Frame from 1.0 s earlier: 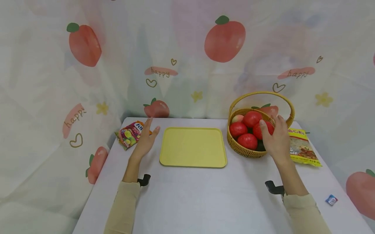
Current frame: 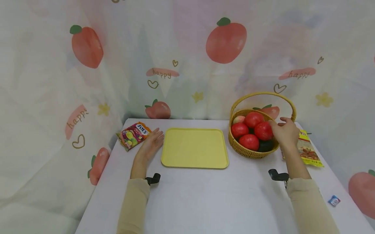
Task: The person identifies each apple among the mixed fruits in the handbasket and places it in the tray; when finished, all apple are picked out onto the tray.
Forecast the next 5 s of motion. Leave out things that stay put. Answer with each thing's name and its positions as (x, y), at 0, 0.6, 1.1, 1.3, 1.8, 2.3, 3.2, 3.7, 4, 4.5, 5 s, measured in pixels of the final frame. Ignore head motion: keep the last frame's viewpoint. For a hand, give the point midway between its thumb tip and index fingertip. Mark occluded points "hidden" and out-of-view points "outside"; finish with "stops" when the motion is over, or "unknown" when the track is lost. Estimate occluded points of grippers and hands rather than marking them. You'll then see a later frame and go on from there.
red apple: (264, 131) (262, 131) (264, 133) (265, 133) (265, 132) (260, 125) (235, 121) (222, 120) (215, 121) (206, 120) (198, 123)
left hand: (165, 130) (167, 134) (170, 140) stops
right hand: (283, 118) (276, 119) (277, 122) (278, 122) (278, 122) (273, 117) (249, 113) (235, 113) (228, 113) (217, 113) (208, 116)

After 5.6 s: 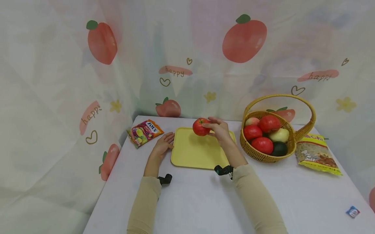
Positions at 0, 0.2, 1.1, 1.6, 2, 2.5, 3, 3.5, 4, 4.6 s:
red apple: (202, 127) (199, 128) (188, 131) stops
right hand: (212, 121) (210, 122) (198, 125) (197, 126) (197, 127) (201, 126) (211, 121) (222, 118) (236, 116) (257, 115)

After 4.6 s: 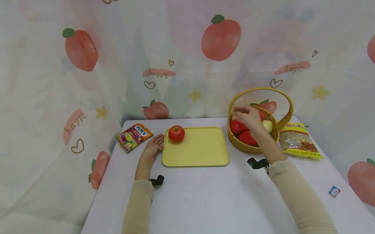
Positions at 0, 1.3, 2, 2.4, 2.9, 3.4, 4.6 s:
red apple: (259, 116) (259, 116) (259, 116) (254, 117) (254, 117) (254, 117) (244, 117)
right hand: (239, 110) (264, 106) (263, 112) (263, 111) (264, 110) (265, 109) (260, 109)

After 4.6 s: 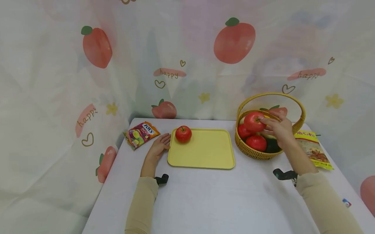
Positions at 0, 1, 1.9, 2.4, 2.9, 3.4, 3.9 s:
red apple: (254, 122) (235, 123) (222, 124) (215, 127) (208, 130) (205, 135) (204, 135)
right hand: (271, 114) (250, 116) (235, 117) (227, 120) (221, 122) (217, 127) (216, 128)

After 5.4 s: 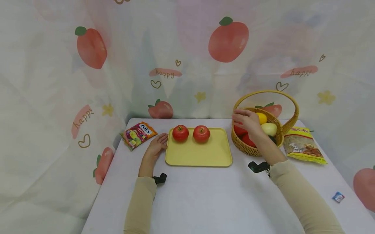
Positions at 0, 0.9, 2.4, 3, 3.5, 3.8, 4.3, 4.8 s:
red apple: (250, 140) (250, 140) (254, 140) (255, 136) (255, 130) (251, 126) (237, 126) (225, 127)
right hand: (240, 112) (259, 120) (260, 128) (263, 124) (262, 118) (260, 116) (248, 117) (236, 119)

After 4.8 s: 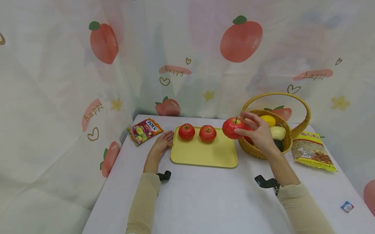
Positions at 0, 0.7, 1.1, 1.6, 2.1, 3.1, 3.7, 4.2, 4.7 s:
red apple: (234, 128) (221, 131) (210, 133) (200, 135) (192, 141) (185, 150) stops
right hand: (245, 120) (231, 125) (221, 126) (209, 129) (200, 135) (192, 144) (199, 137) (209, 125) (225, 115)

